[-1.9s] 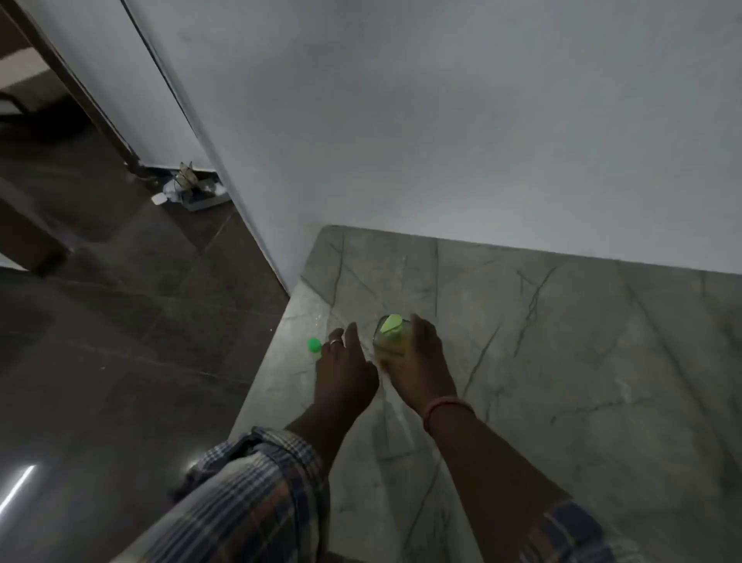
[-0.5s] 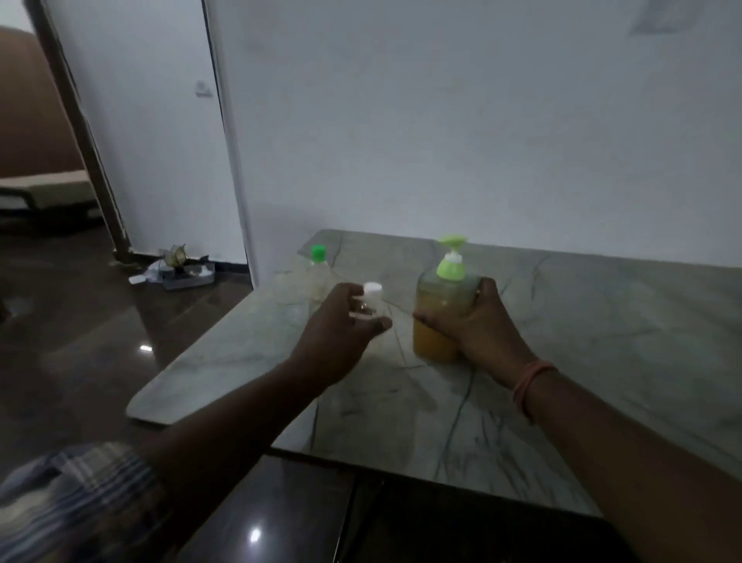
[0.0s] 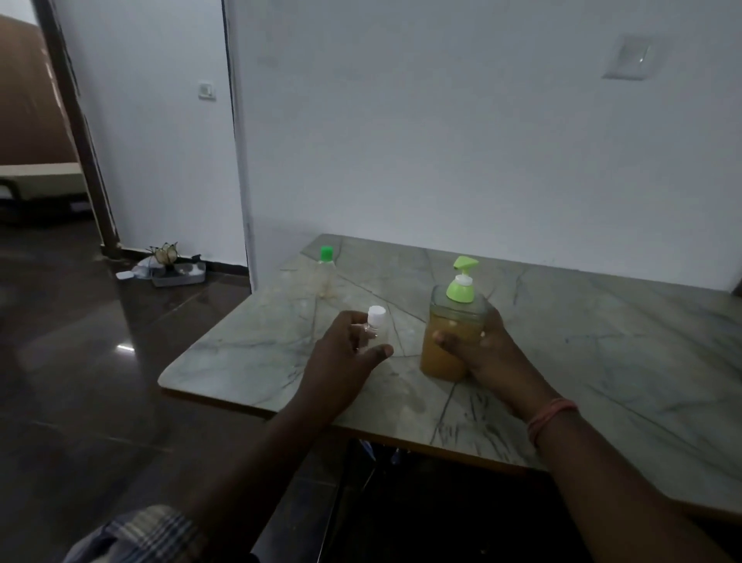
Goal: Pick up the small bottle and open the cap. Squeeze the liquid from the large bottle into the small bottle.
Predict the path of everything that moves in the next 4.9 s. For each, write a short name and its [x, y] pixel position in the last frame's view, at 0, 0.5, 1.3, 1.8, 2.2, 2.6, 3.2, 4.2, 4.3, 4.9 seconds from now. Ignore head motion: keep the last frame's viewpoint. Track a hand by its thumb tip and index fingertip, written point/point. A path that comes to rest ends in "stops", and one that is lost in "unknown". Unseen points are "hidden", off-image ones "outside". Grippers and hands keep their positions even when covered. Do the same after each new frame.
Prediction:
small clear plastic bottle: [372, 341] [363, 344] [343, 329] [342, 325] [335, 323] [339, 319] [426, 296] [413, 285] stops
small white bottle cap: [377, 315] [384, 313] [351, 297] [364, 281] [355, 320] [355, 314] stops
large bottle of orange liquid with green pump: [452, 333] [458, 321] [458, 321] [458, 321] [458, 321] [458, 321] [457, 328] [441, 326] stops
left hand: [393, 345]/[374, 318] [375, 347]/[377, 316] [341, 313]/[362, 311] [333, 313]/[352, 310] [328, 310]/[343, 309] [344, 306]/[350, 312] [445, 300]/[435, 288] [416, 285]/[419, 272] [413, 304]/[416, 276] [412, 290]/[412, 282]
right hand: [432, 335]/[466, 297] [369, 305]/[379, 315] [344, 305]/[319, 283] [367, 283]/[347, 272] [353, 320]/[353, 315] [361, 264]/[357, 265] [434, 233]/[431, 269] [438, 238]/[449, 258] [431, 235]/[437, 256] [430, 246]/[434, 263]

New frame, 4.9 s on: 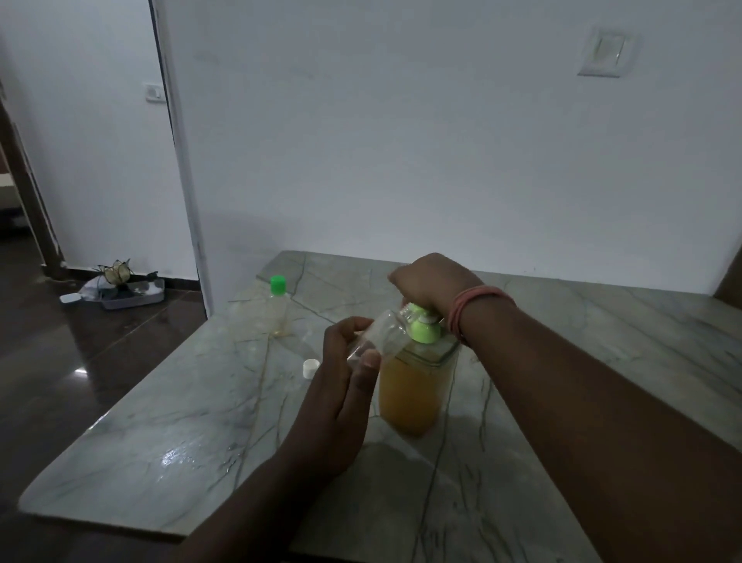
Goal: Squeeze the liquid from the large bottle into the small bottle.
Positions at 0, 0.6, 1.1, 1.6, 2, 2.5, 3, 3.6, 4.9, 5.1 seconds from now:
right hand: [400, 275]/[406, 295] [391, 278]/[397, 299] [386, 270]/[396, 287] [385, 280]/[399, 298] [385, 276]/[395, 292] [380, 260]/[397, 286] [391, 273]/[399, 298] [390, 270]/[408, 290] [395, 275]/[407, 294] [396, 277]/[402, 299]

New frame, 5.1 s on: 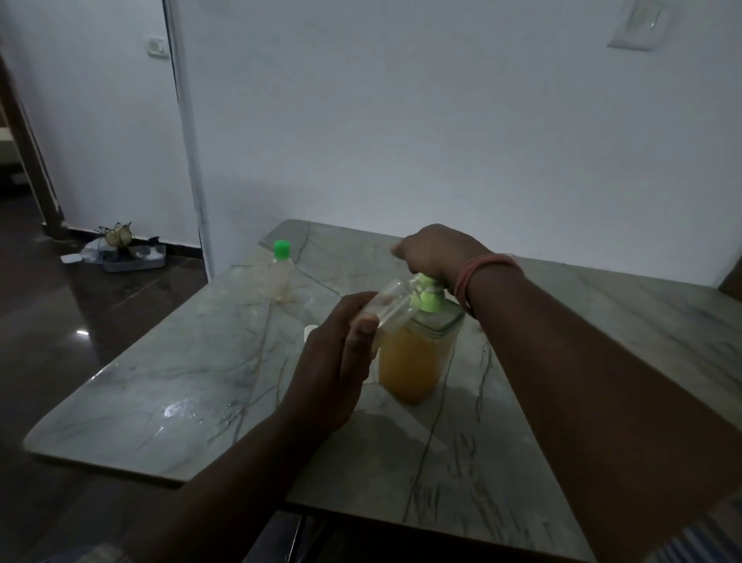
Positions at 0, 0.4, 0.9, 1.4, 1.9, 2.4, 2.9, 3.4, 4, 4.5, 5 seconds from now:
right hand: [402, 247]/[406, 270] [420, 240]/[415, 263] [415, 225]/[409, 248] [403, 247]/[411, 267] [398, 250]/[413, 265] [398, 245]/[411, 260] [399, 251]/[411, 266] [397, 248]/[411, 259] [404, 244]/[415, 258] [400, 248]/[409, 265] [396, 248]/[407, 263]

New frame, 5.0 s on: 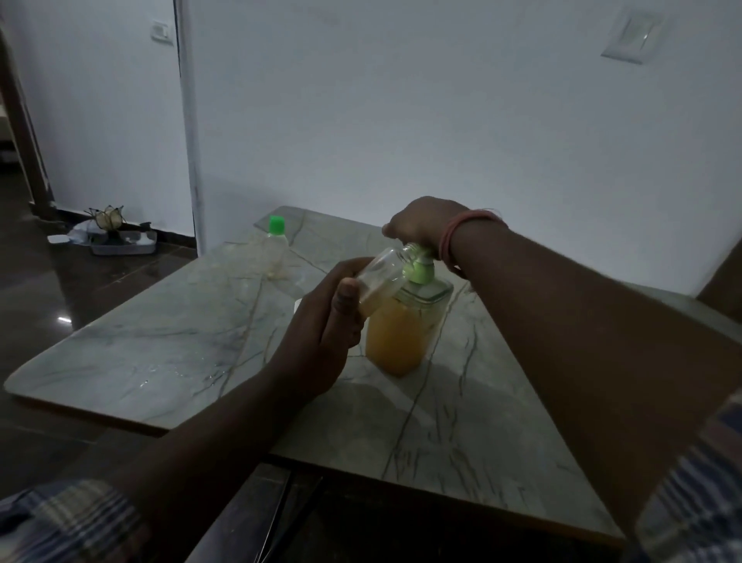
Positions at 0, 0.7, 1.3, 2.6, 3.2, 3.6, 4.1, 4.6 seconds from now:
left hand: [360, 276]/[381, 265] [361, 272]/[378, 266] [359, 274]/[379, 268] [380, 281]/[385, 263] stops

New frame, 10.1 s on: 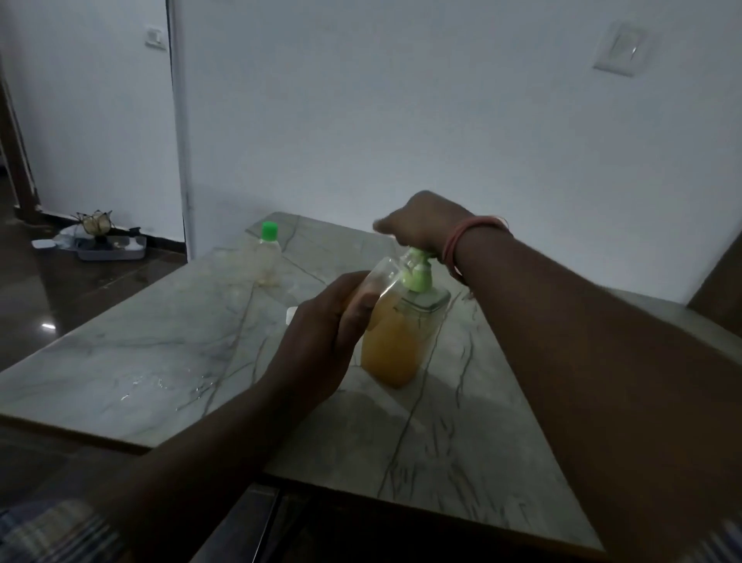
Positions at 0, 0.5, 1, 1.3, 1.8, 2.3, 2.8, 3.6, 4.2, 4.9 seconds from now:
right hand: [378, 225]/[396, 241] [385, 230]/[398, 244] [381, 227]/[399, 239] [388, 231]/[400, 244] [386, 224]/[401, 239] [387, 224]/[404, 237] [394, 228]/[407, 240] [386, 224]/[403, 237] [392, 232]/[404, 245] [393, 226]/[403, 239]

